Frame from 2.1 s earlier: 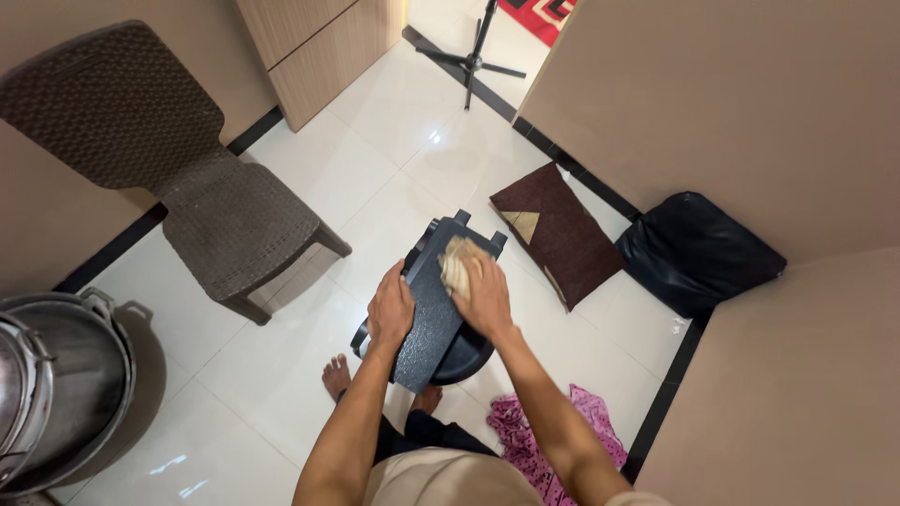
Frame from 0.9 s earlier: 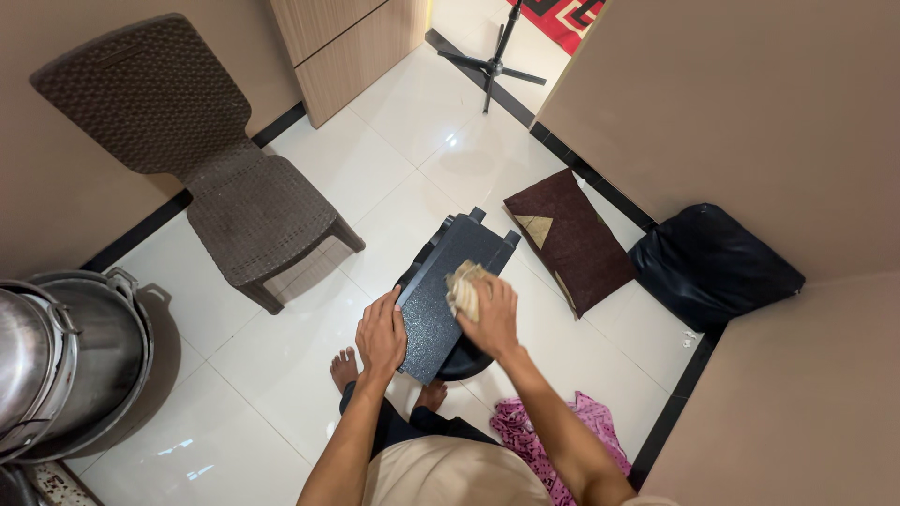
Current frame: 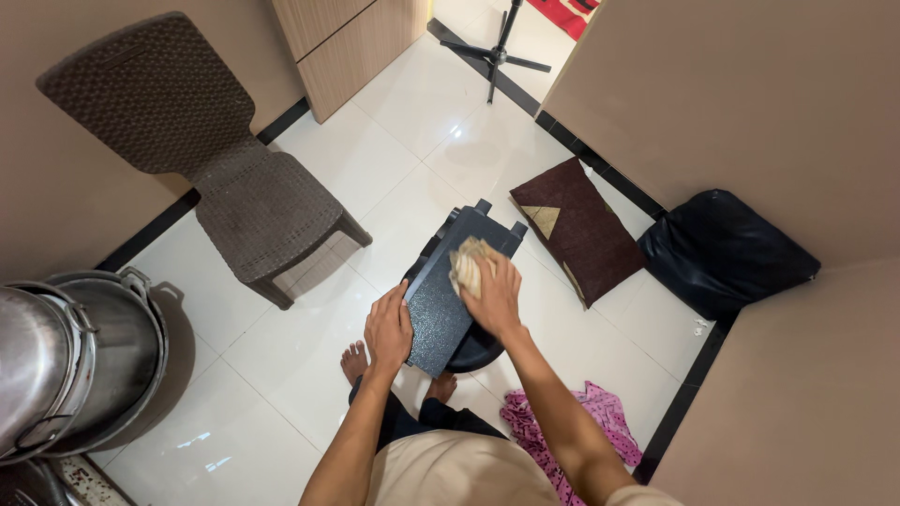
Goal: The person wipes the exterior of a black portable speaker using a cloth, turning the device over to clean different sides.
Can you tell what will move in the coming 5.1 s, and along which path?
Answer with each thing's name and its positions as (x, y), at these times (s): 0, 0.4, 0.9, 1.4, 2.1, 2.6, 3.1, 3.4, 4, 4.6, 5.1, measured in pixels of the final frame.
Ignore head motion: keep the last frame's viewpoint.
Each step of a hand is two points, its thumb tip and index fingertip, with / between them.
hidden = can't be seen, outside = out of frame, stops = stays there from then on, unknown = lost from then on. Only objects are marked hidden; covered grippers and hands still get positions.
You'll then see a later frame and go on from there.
black portable speaker: (453, 288) (456, 287) (453, 293) (429, 294) (416, 290) (413, 292) (414, 294) (416, 296) (428, 305) (424, 296) (437, 307)
beige cleaning cloth: (470, 266) (437, 317) (454, 255) (421, 331) (430, 279) (386, 341) (398, 297) (396, 331) (410, 276) (419, 317) (427, 267)
left hand: (402, 301)/(405, 283) (407, 304)/(411, 280) (407, 315)/(410, 288) (381, 323)/(389, 291) (361, 312)/(378, 285) (360, 315)/(377, 293) (343, 315)/(372, 293) (349, 316)/(377, 294) (353, 328)/(371, 302) (377, 382)/(389, 284) (392, 385)/(397, 282)
right hand: (462, 291)/(474, 253) (429, 346)/(439, 306) (443, 275)/(462, 247) (399, 352)/(427, 325) (409, 293)/(439, 272) (354, 362)/(386, 335) (370, 312)/(404, 287) (364, 349)/(403, 323) (381, 296)/(416, 261) (392, 338)/(430, 308) (412, 290)/(435, 248)

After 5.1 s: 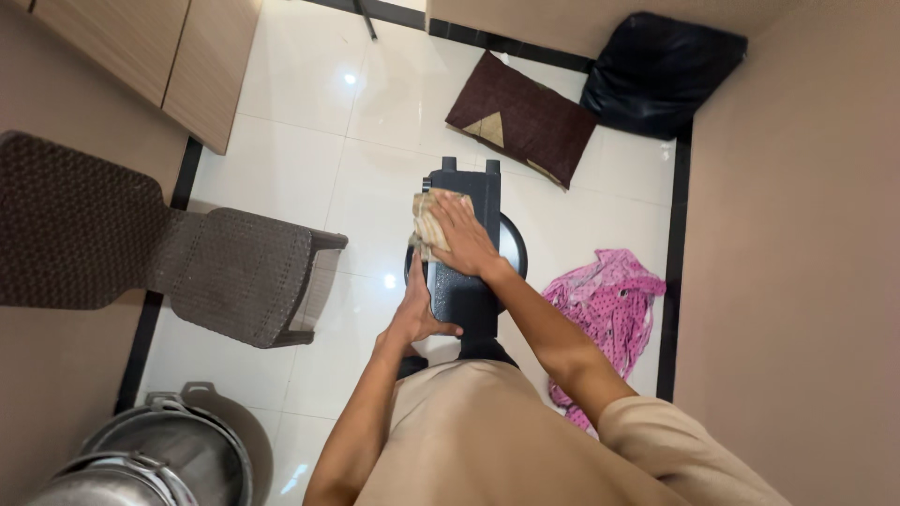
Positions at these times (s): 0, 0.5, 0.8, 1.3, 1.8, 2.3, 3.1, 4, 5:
black portable speaker: (463, 253) (484, 241) (493, 235) (494, 236) (490, 235) (487, 232) (489, 235) (490, 232) (483, 226)
beige cleaning cloth: (435, 224) (478, 202) (491, 222) (455, 182) (473, 166) (473, 201) (490, 222) (488, 226) (479, 215)
left hand: (462, 337)/(416, 251) (470, 250)/(451, 225) (469, 243)/(447, 220) (469, 242)/(438, 223) (466, 241)/(451, 215) (468, 241)/(451, 218) (469, 244)/(454, 218) (468, 241)/(453, 219) (464, 236)/(448, 218)
right hand: (433, 251)/(433, 203) (482, 225)/(482, 181) (493, 247)/(493, 202) (458, 204)/(454, 161) (480, 191)/(482, 147) (487, 228)/(470, 186) (473, 208)/(494, 227) (471, 207)/(485, 217) (464, 199)/(479, 201)

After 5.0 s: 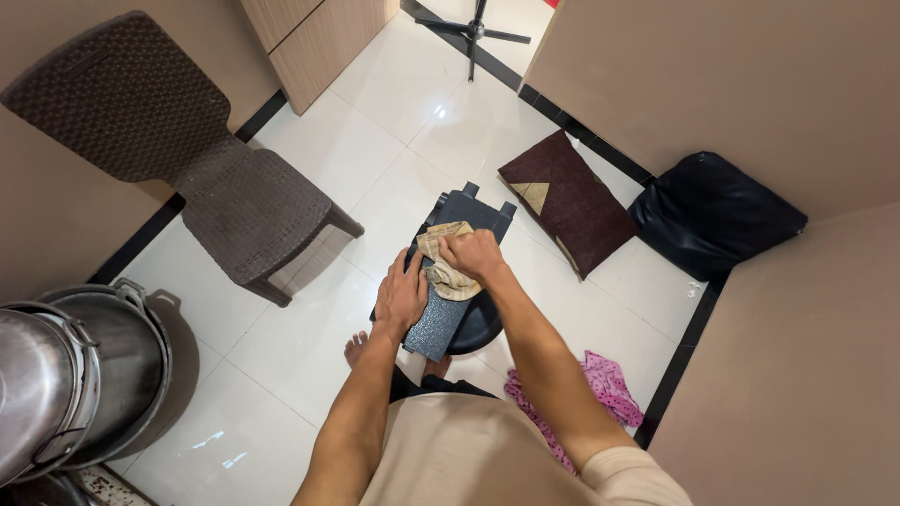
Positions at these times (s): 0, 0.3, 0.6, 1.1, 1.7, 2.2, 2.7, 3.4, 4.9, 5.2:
beige cleaning cloth: (447, 261) (442, 250) (456, 236) (459, 267) (456, 217) (461, 253) (454, 215) (455, 267) (443, 259) (465, 234)
right hand: (438, 240)/(453, 248) (428, 286)/(428, 245) (446, 253)/(448, 224) (448, 289)/(450, 259) (448, 233)/(450, 203) (453, 274)/(456, 246) (449, 235)/(448, 208) (449, 293)/(451, 261) (440, 270)/(446, 245) (460, 243)/(468, 219)

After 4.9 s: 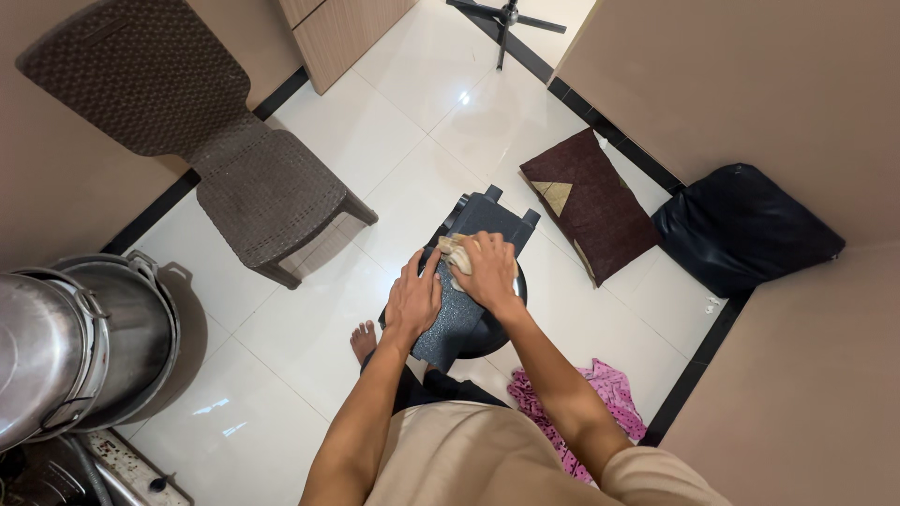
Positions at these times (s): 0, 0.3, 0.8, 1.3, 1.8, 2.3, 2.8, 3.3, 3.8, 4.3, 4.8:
black portable speaker: (458, 278) (458, 282) (459, 282) (457, 284) (458, 283) (476, 286) (477, 282) (473, 290) (473, 287) (478, 284) (473, 291)
beige cleaning cloth: (457, 257) (481, 233) (450, 239) (485, 226) (470, 232) (469, 295) (450, 321) (501, 232) (474, 263) (448, 307) (477, 221)
left hand: (437, 277)/(435, 251) (438, 278)/(437, 248) (438, 279)/(437, 254) (438, 278)/(437, 249) (441, 279)/(437, 249) (430, 302)/(426, 277) stops
right hand: (453, 268)/(461, 242) (476, 242)/(485, 217) (440, 251)/(442, 226) (480, 235)/(490, 212) (454, 249)/(461, 221) (454, 315)/(461, 285) (444, 347)/(442, 312) (489, 241)/(500, 212) (458, 281)/(472, 250) (442, 331)/(439, 300) (461, 233)/(474, 206)

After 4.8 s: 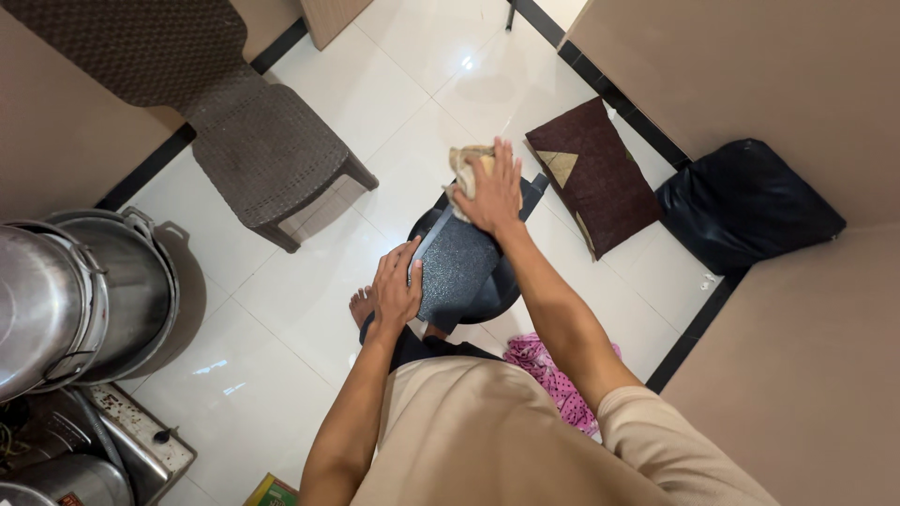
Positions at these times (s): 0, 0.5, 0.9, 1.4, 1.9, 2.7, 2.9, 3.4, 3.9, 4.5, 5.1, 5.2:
black portable speaker: (464, 246) (469, 237) (469, 236) (465, 241) (466, 238) (471, 241) (468, 244) (463, 247) (456, 238) (416, 221) (412, 206) (414, 207)
beige cleaning cloth: (471, 177) (435, 226) (423, 248) (480, 166) (452, 213) (452, 229) (478, 189) (488, 172) (469, 192) (411, 246) (417, 237) (430, 226)
left hand: (418, 260)/(417, 238) (418, 257)/(404, 232) (418, 257)/(391, 230) (413, 256)/(410, 237) (411, 255)/(408, 236) (419, 260)/(410, 239) (420, 264)/(410, 241) (414, 264)/(407, 242) (408, 261)/(396, 234) (383, 238)/(398, 207) (375, 221)/(392, 194) (374, 222)/(394, 195)
right hand: (453, 189)/(468, 161) (423, 252)/(429, 218) (416, 268)/(417, 244) (469, 180)/(480, 155) (441, 231)/(450, 202) (440, 248)/(450, 220) (465, 204)/(477, 176) (469, 185)/(490, 158) (449, 210)/(470, 183) (388, 252)/(416, 237) (396, 243)/(426, 227) (414, 230)/(441, 211)

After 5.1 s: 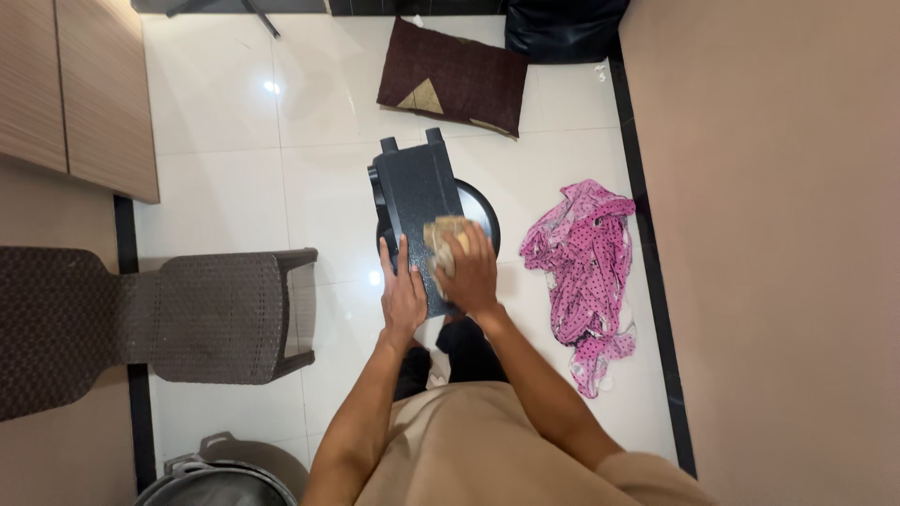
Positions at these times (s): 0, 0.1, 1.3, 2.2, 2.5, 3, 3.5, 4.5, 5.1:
beige cleaning cloth: (446, 245) (445, 228) (429, 140) (452, 267) (425, 253) (462, 236) (428, 258) (450, 251) (439, 201)
left hand: (410, 265)/(401, 235) (410, 266)/(402, 234) (420, 266)/(410, 243) (411, 227)/(405, 174) (408, 227)/(404, 174) (404, 231)/(404, 173) (403, 232)/(406, 173) (392, 207)/(407, 177) (391, 212)/(403, 178)
right hand: (435, 263)/(445, 232) (437, 242)/(442, 211) (417, 158)/(428, 129) (432, 289)/(455, 261) (393, 275)/(421, 248) (447, 249)/(467, 225) (399, 274)/(424, 250) (425, 265)/(450, 244) (419, 214)/(441, 187)

